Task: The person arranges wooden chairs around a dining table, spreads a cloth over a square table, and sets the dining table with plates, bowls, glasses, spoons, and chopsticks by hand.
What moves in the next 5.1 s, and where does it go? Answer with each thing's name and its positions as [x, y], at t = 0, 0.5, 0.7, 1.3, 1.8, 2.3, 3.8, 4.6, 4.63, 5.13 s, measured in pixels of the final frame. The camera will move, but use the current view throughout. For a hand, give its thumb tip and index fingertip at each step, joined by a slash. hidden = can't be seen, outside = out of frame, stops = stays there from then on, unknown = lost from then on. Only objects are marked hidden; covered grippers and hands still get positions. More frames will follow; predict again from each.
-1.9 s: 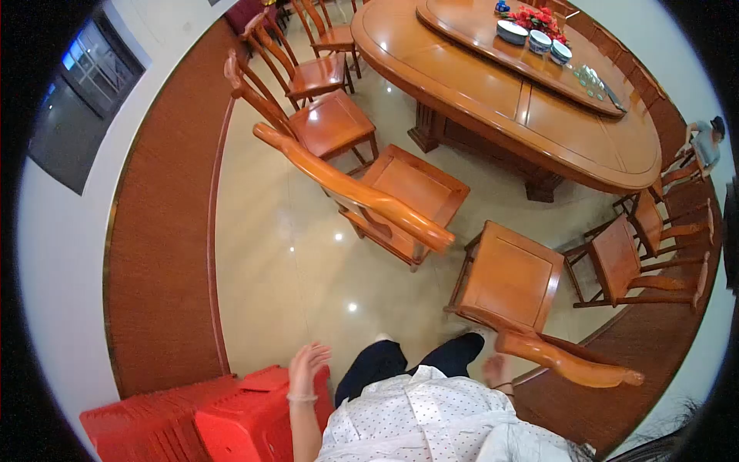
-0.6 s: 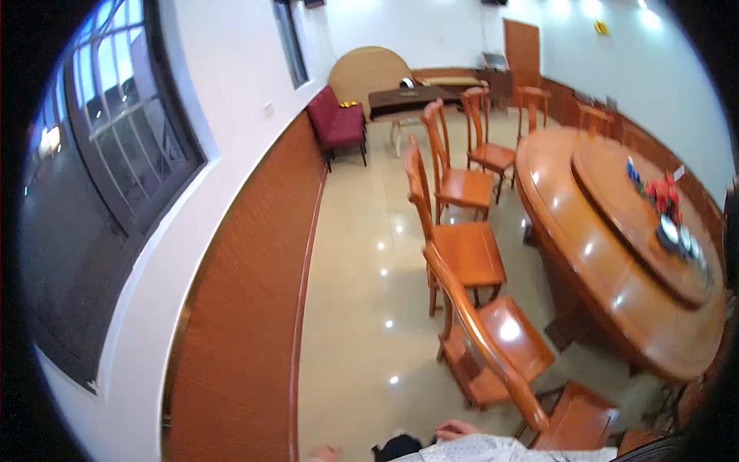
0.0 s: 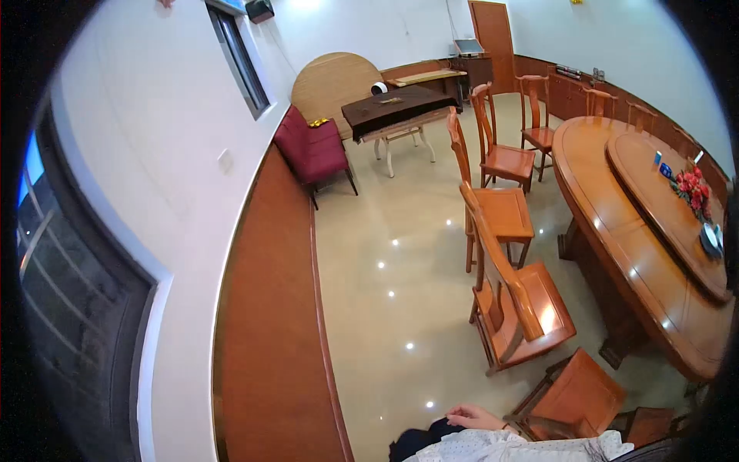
dark brown fringed tablecloth with gold logo: [396, 109] [396, 109] [396, 109] [396, 109] [396, 109] [396, 109] [387, 101] [381, 101] [381, 103] [371, 106]
left hand: [367, 459]/outside [326, 340]/[325, 344] [326, 207]/[326, 211] [346, 225]/[346, 230] [367, 122]/[365, 125] [353, 129]/[357, 136] [352, 127]/[353, 129] [402, 98]/[401, 99] [400, 99]/[400, 100] [366, 103]/[368, 102]
right hand: [449, 422]/[447, 421] [381, 250]/[384, 254] [395, 215]/[397, 219] [387, 135]/[390, 136] [396, 112]/[399, 115] [445, 108]/[448, 115] [418, 76]/[417, 77] [404, 107]/[404, 109] [404, 107]/[404, 110] [366, 93]/[364, 95]

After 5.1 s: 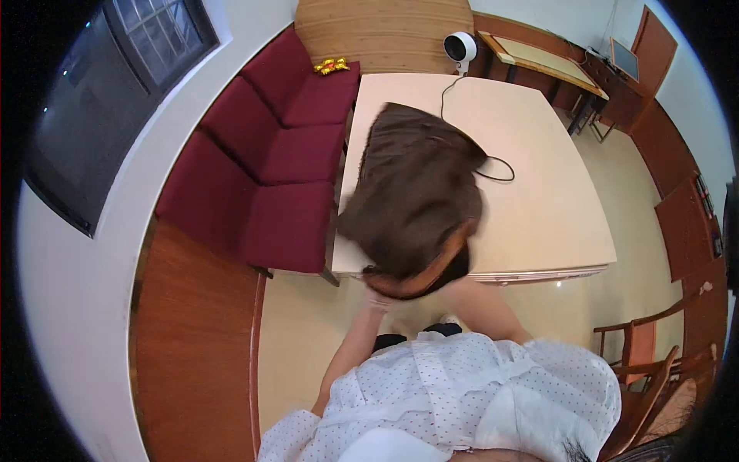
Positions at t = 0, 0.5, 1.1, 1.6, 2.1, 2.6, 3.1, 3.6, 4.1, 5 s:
dark brown fringed tablecloth with gold logo: [413, 196] [305, 381] [313, 403] [243, 373] [172, 325] [189, 281] [252, 304] [207, 257] [199, 245] [228, 251]
left hand: [383, 264]/[398, 250] [290, 339]/[298, 326] [210, 460]/[195, 456] unknown
right hand: [395, 248]/[389, 241] [312, 364]/[303, 361] [200, 291]/[194, 295] unknown

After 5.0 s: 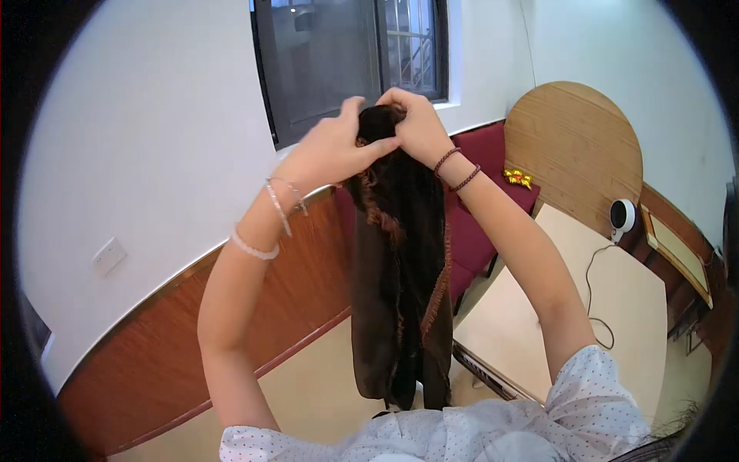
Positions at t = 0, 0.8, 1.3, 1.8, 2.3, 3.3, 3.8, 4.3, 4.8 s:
dark brown fringed tablecloth with gold logo: [401, 260] [432, 247] [397, 233] [300, 277] [245, 341] [354, 293] [371, 277] [380, 281] [366, 287]
left hand: [389, 144]/[364, 110] [436, 46]/[437, 41] [333, 27]/[331, 25] [149, 54]/[152, 29] [55, 142]/[55, 123] [325, 157]/[326, 147] [343, 167]/[355, 173] [357, 178]/[359, 174] [330, 212]/[324, 196]
right hand: [385, 121]/[378, 110] [418, 187]/[443, 171] [433, 242]/[434, 232] [415, 378]/[416, 368] [481, 402]/[481, 395] [354, 168]/[334, 166] [391, 138]/[373, 145] [416, 141]/[406, 147] [361, 222]/[350, 219]

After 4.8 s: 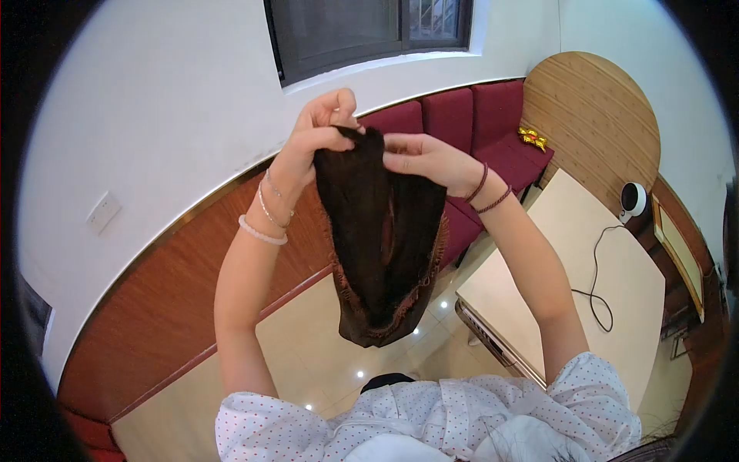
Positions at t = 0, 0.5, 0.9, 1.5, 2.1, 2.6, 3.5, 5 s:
dark brown fringed tablecloth with gold logo: [383, 237] [392, 247] [407, 254] [406, 266] [403, 274] [356, 303] [603, 152] [607, 259]
left hand: [345, 144]/[338, 123] [364, 145]/[390, 167] [376, 143]/[393, 163] [420, 181]/[414, 201] [390, 184]/[388, 196] [259, 248]/[240, 218] [488, 130]/[482, 109] [622, 108]/[609, 96]
right hand: [382, 158]/[367, 155] [400, 156]/[399, 143] [412, 168]/[406, 159] [420, 203]/[402, 174] [425, 197]/[431, 195] [375, 260]/[370, 256] [711, 326]/[710, 325] [677, 364]/[670, 369]

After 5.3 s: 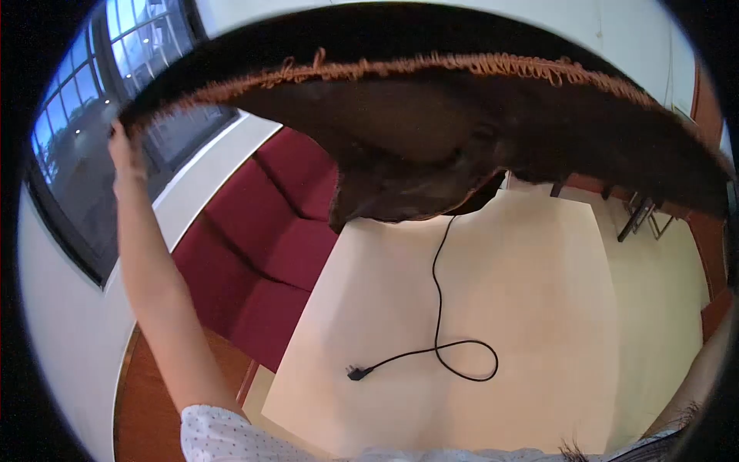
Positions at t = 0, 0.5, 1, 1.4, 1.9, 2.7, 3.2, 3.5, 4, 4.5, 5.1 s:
dark brown fringed tablecloth with gold logo: [421, 115] [435, 264] [436, 330] [433, 340] [448, 331] [485, 335] [497, 307] [489, 305] [475, 295] [475, 295] [469, 290]
left hand: [114, 120]/[127, 115] [191, 304]/[199, 303] [214, 364]/[219, 369] [210, 366]/[213, 365] [270, 387]/[278, 388] [318, 444]/[314, 443] [524, 420]/[502, 413] [535, 414]/[508, 409] [541, 410]/[520, 400] [622, 310]/[614, 314] [611, 289]/[614, 304]
right hand: [722, 283]/[713, 282] [687, 348]/[678, 349] [677, 377]/[671, 382] [674, 405]/[668, 409] [629, 433]/[620, 439] [619, 429]/[627, 424] [617, 405]/[612, 411] [612, 406]/[607, 413] [635, 376]/[629, 381] [615, 238]/[614, 239] [573, 182]/[566, 176]

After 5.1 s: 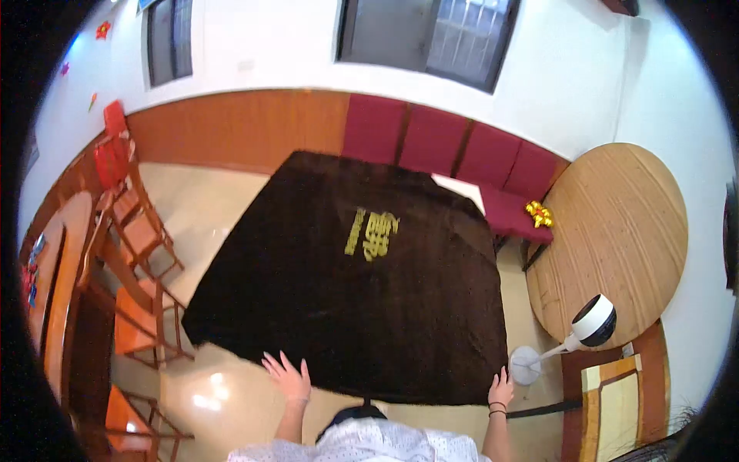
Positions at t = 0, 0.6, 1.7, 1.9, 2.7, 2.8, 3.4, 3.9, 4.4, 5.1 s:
dark brown fringed tablecloth with gold logo: [364, 277] [367, 289] [391, 277] [391, 277] [373, 267] [384, 260] [385, 249] [402, 244] [401, 252] [399, 274]
left hand: [302, 365]/[280, 354] [357, 386]/[337, 389] [453, 367]/[437, 365] [453, 366]/[436, 365] [495, 211]/[487, 203] [491, 206]/[480, 196] [473, 190]/[472, 196] [487, 218]/[484, 222] [497, 266]/[496, 273] [497, 323]/[493, 328]
right hand: [495, 378]/[504, 367] [510, 384]/[516, 372] [494, 307]/[491, 291] [504, 307]/[498, 292] [465, 202]/[459, 203] [473, 192]/[466, 194] [458, 193]/[454, 196] [483, 164]/[477, 165] [479, 196]/[476, 197] [480, 198]/[478, 205]

